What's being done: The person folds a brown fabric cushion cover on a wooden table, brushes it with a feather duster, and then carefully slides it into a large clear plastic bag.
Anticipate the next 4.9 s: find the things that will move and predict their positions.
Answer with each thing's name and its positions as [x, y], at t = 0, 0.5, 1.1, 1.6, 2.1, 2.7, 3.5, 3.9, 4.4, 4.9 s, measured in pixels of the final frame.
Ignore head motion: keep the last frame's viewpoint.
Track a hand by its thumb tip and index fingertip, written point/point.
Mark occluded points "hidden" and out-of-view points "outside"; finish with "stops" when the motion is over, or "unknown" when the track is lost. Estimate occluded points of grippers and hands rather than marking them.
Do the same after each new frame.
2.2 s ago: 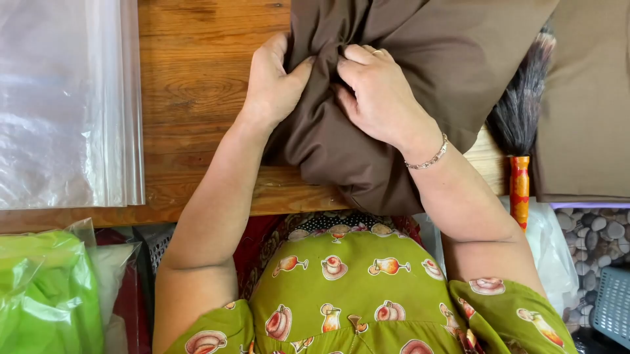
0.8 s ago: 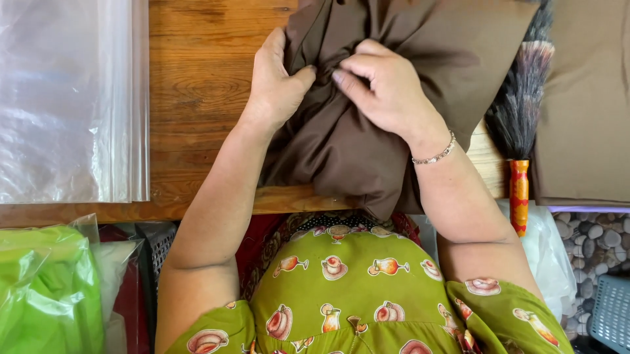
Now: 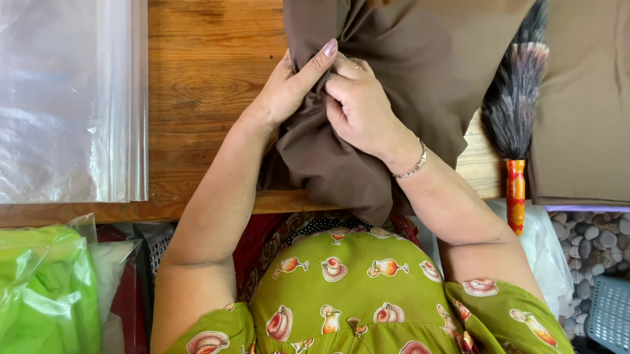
brown fabric cushion: [384, 84] [368, 97] [337, 127] [334, 117] [326, 103] [329, 97] [324, 100] [328, 100] [323, 100] [321, 101]
left hand: [338, 46]/[330, 66] [296, 21]/[233, 8] [296, 156]/[294, 117] [405, 109]/[382, 48] [403, 95]/[391, 47] [380, 57]/[363, 12] [378, 95]/[381, 43] [383, 74]/[380, 35] [377, 69]/[369, 38] [355, 63]/[332, 15]
right hand: [330, 95]/[327, 100] [433, 36]/[436, 14] [456, 84]/[478, 55] [404, 27]/[402, 22] [345, 64]/[398, 60] [437, 19]/outside [350, 64]/[355, 44] [380, 25]/outside [369, 38]/[395, 15] [368, 69]/outside

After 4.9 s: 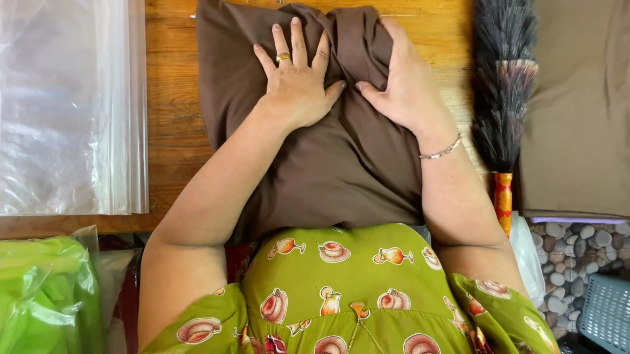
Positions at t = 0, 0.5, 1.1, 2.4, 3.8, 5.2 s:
brown fabric cushion: [313, 116] [340, 101] [347, 105] [333, 74] [339, 88] [332, 91]
left hand: [346, 81]/[323, 32] [353, 114]/[339, 62] [339, 150]/[328, 134] [316, 162]/[327, 116] [302, 120]/[296, 83] [323, 99]/[309, 63]
right hand: [359, 86]/[386, 20] [410, 64]/[448, 26] [391, 145]/[402, 118] [352, 144]/[364, 145] [321, 127]/[332, 92] [361, 95]/[345, 93]

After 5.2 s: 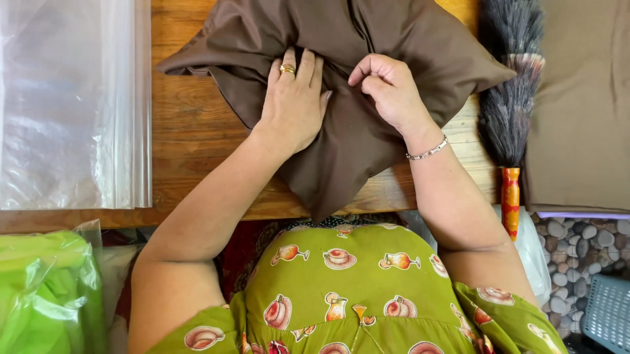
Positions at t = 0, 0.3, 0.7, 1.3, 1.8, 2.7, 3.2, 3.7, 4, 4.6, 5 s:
brown fabric cushion: [340, 84] [342, 90] [341, 89] [333, 89] [332, 95] [348, 101] [355, 103] [356, 99] [356, 99] [348, 97] [346, 96]
left hand: [330, 91]/[317, 55] [339, 114]/[323, 109] [331, 110]/[330, 85] [331, 96]/[319, 63] [309, 108]/[311, 88] [343, 133]/[317, 116] [336, 130]/[321, 131] [334, 151]/[332, 123] [331, 149]/[313, 114] [325, 150]/[293, 104] [299, 131]/[286, 110]
right hand: [369, 88]/[353, 86] [370, 89]/[354, 90] [364, 87]/[346, 87] [362, 89]/[348, 88] [365, 108]/[351, 110] [354, 101]/[351, 94] [360, 100]/[358, 93] [355, 106]/[342, 82] [352, 114]/[341, 84] [344, 107]/[337, 84] [341, 110]/[336, 85]

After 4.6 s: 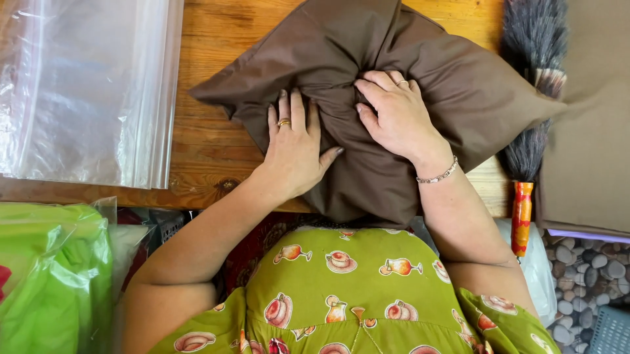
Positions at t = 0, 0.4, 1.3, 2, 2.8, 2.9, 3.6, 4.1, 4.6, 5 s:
brown fabric cushion: [366, 100] [364, 99] [364, 99] [313, 115] [335, 102] [336, 100] [351, 79] [342, 78] [359, 75] [354, 80]
left hand: [339, 151]/[312, 104] [315, 130]/[305, 109] [309, 109]/[274, 76] [302, 99]/[301, 64] [319, 107]/[289, 59] [316, 119]/[309, 63] [326, 136]/[318, 94] [304, 122]/[304, 117] [369, 181]/[370, 137] [349, 171]/[341, 140]
right hand: [361, 110]/[355, 87] [358, 113]/[355, 88] [358, 108]/[359, 80] [416, 105]/[419, 94] [380, 120]/[389, 73] [381, 121]/[401, 74] [387, 142]/[392, 134] [395, 142]/[397, 138] [388, 137]/[389, 147] [393, 127]/[396, 129]

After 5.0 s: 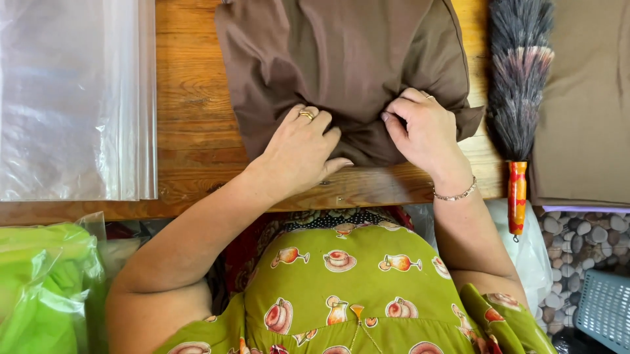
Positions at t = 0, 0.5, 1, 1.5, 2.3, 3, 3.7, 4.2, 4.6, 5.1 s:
brown fabric cushion: [345, 71] [348, 71] [347, 72] [345, 71] [337, 104] [340, 91] [334, 96] [338, 111] [346, 110] [349, 108]
left hand: [345, 164]/[335, 133] [324, 158]/[332, 138] [318, 153]/[319, 147] [321, 150]/[329, 141] [359, 105]/[364, 62] [363, 106]/[363, 61] [353, 112]/[352, 71] [363, 50]/outside [363, 74]/[352, 33] [363, 69]/[362, 40]
right hand: [386, 117]/[389, 119] [386, 113]/[391, 115] [386, 114]/[394, 118] [386, 114]/[394, 119] [383, 133]/[381, 128] [403, 94]/[435, 50] [345, 117]/[344, 77] unknown

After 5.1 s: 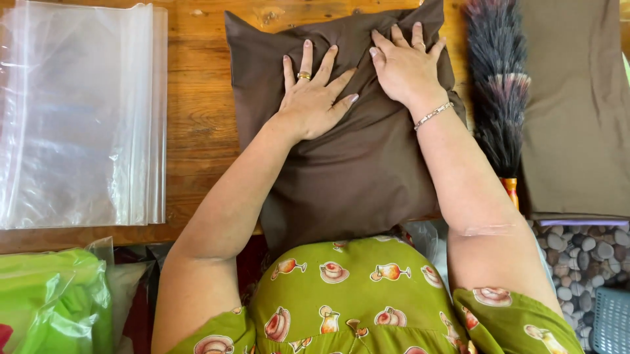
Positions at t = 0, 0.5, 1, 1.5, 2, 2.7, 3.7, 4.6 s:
brown fabric cushion: [345, 128] [349, 128] [343, 131] [341, 126] [338, 124] [324, 105] [324, 99] [327, 81]
left hand: [356, 92]/[354, 66] [353, 104]/[354, 90] [355, 105]/[354, 76] [348, 88]/[329, 75] [363, 121]/[361, 89] [332, 96]/[324, 42] [345, 102]/[328, 42] [361, 179]/[367, 112]
right hand: [372, 47]/[372, 29] [376, 65]/[373, 53] [354, 69]/[352, 65] [396, 54]/[415, 21] [341, 86]/[342, 77] [377, 99]/[369, 68] [404, 78]/[413, 50] [408, 54]/[418, 58]

